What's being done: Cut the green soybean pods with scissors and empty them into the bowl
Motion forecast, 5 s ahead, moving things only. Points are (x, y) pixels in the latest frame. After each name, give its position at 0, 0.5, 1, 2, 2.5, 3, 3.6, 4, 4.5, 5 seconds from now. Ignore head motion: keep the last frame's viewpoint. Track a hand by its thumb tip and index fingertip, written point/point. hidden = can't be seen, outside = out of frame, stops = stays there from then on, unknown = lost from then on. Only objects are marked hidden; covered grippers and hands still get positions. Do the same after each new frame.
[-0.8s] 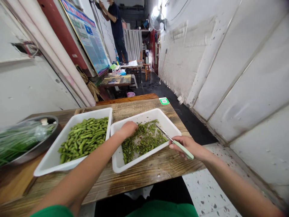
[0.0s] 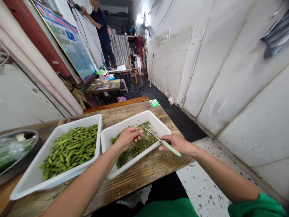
scissors with pale green handles: (163, 142) (165, 142) (167, 139) (164, 143) (164, 147) (165, 143) (166, 140) (169, 137) (168, 135) (166, 142)
left hand: (145, 132)/(142, 135) (143, 134)/(142, 138) (143, 133)/(146, 133) (144, 130)/(146, 129) (147, 131)/(145, 132) (147, 132)/(146, 136) (141, 130)/(140, 134) (139, 129)/(139, 129) (147, 128)/(147, 128) (148, 131)/(146, 129)
right hand: (159, 150)/(161, 146) (161, 150)/(162, 146) (162, 144)/(163, 144) (157, 141)/(158, 148) (156, 141)/(157, 149) (159, 150)/(161, 149) (161, 147)/(166, 147) (164, 141)/(166, 142) (163, 139)/(164, 140) (161, 148)/(163, 146)

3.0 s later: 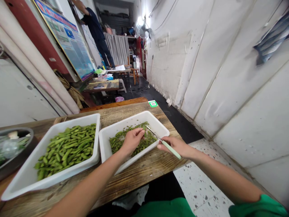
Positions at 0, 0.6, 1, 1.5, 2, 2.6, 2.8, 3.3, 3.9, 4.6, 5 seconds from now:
scissors with pale green handles: (163, 142) (165, 140) (168, 137) (166, 135) (165, 141) (163, 142) (164, 143) (168, 139) (170, 135) (168, 137) (165, 141)
handful of green soybean pods: (141, 131) (136, 129) (137, 128) (139, 128) (141, 128) (141, 130) (143, 132) hidden hidden (144, 126) (138, 128)
left hand: (146, 131)/(146, 135) (140, 130)/(139, 134) (138, 128)/(138, 129) (146, 128)/(146, 128) (147, 130)/(146, 129) (147, 133)/(146, 132) (149, 134)/(149, 135) (142, 134)/(148, 135) (144, 132)/(146, 132) (149, 125)/(149, 128) (146, 129)/(143, 129)
right hand: (158, 149)/(159, 148) (160, 146)/(164, 146) (163, 140)/(164, 141) (162, 139)/(163, 140) (160, 147)/(162, 145) (159, 146)/(162, 147) (159, 147)/(162, 147) (162, 144)/(165, 144) (164, 140)/(164, 137) (163, 140)/(163, 143) (158, 147)/(162, 148)

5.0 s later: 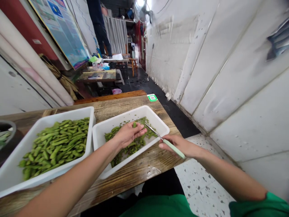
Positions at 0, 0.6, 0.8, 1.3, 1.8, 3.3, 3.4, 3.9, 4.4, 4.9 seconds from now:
scissors with pale green handles: (165, 141) (165, 138) (169, 132) (172, 129) (168, 135) (163, 136) (163, 136) (163, 136) (166, 132) (167, 133)
handful of green soybean pods: (135, 125) (137, 126) (142, 127) (142, 126) (143, 124) (138, 123) (138, 123) (142, 125) hidden hidden
left hand: (144, 127)/(141, 127) (144, 128)/(143, 127) (148, 125)/(147, 124) (153, 131)/(155, 133) (152, 125)/(148, 125) (147, 123)/(145, 124) (147, 123)/(145, 125) (147, 125)/(147, 127) (152, 136)/(150, 136) (148, 138)/(146, 137)
right hand: (158, 149)/(161, 148) (159, 142)/(164, 143) (164, 136)/(164, 138) (167, 132)/(168, 134) (164, 142)/(165, 141) (156, 137)/(161, 143) (155, 136)/(160, 142) (154, 135)/(157, 141) (161, 135)/(163, 137) (162, 138)/(164, 139)

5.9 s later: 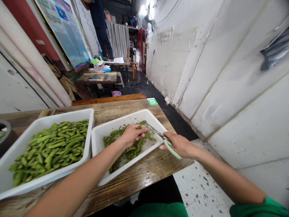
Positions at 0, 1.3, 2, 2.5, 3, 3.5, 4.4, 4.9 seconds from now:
scissors with pale green handles: (165, 142) (166, 140) (163, 142) (164, 148) (167, 137) (169, 137) (163, 144) (164, 143)
green soybean pod: (152, 139) (152, 139) (152, 139) (152, 139) (152, 139) (150, 138) (146, 135) (141, 128)
left hand: (149, 129)/(147, 130) (143, 124)/(141, 124) (144, 130)/(141, 131) (57, 122)/(56, 121) (126, 132)/(128, 131) unknown
right hand: (162, 147)/(164, 141) (158, 139)/(160, 146) (154, 142)/(155, 148) (157, 150)/(161, 155) (161, 141)/(161, 142) (164, 141)/(164, 141) (155, 147)/(162, 149) (157, 145)/(162, 150)

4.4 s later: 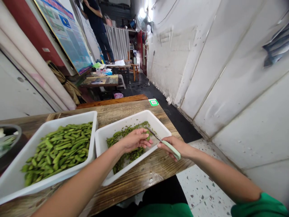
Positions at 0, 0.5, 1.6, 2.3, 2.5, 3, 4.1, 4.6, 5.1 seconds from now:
green soybean pod: (148, 136) (143, 129) hidden hidden hidden hidden hidden hidden hidden
green soybean pod: hidden hidden hidden hidden (143, 132) (144, 132) (146, 132) (137, 127) hidden
left hand: (151, 135)/(149, 134) (144, 129)/(141, 128) (80, 131)/(79, 128) (144, 144)/(143, 144) (147, 135)/(146, 135) (149, 134)/(147, 135) (145, 132)/(143, 133) (138, 127)/(136, 129) (134, 151)/(134, 150)
right hand: (157, 146)/(164, 149) (159, 145)/(164, 150) (164, 146)/(165, 150) (162, 150)/(163, 150) (164, 150)/(165, 149) (158, 152)/(163, 151) (157, 143)/(157, 151) (158, 148)/(161, 153) (160, 148)/(161, 151)

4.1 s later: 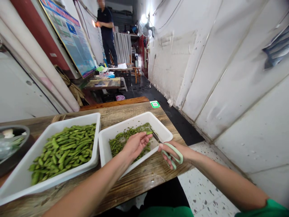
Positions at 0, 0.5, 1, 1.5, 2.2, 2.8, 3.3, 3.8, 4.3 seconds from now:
scissors with pale green handles: (165, 148) (167, 147) (168, 146) (169, 146) (168, 145) (168, 145) (167, 146) (170, 144) (170, 140)
green soybean pod: (148, 133) (140, 128) hidden hidden hidden hidden hidden hidden hidden
left hand: (147, 133)/(145, 134) (141, 128)/(138, 130) (136, 152)/(136, 151) (137, 141)/(141, 141) (147, 134)/(147, 136) (149, 130)/(142, 132) (152, 132)/(147, 133) (137, 137)/(137, 134) (146, 133)/(145, 133)
right hand: (159, 144)/(159, 152) (160, 149)/(163, 154) (162, 149)/(163, 152) (162, 150)/(165, 153) (162, 150)/(168, 152) (162, 145)/(164, 151) (160, 145)/(162, 152) (164, 147)/(166, 149) (164, 144)/(166, 147)

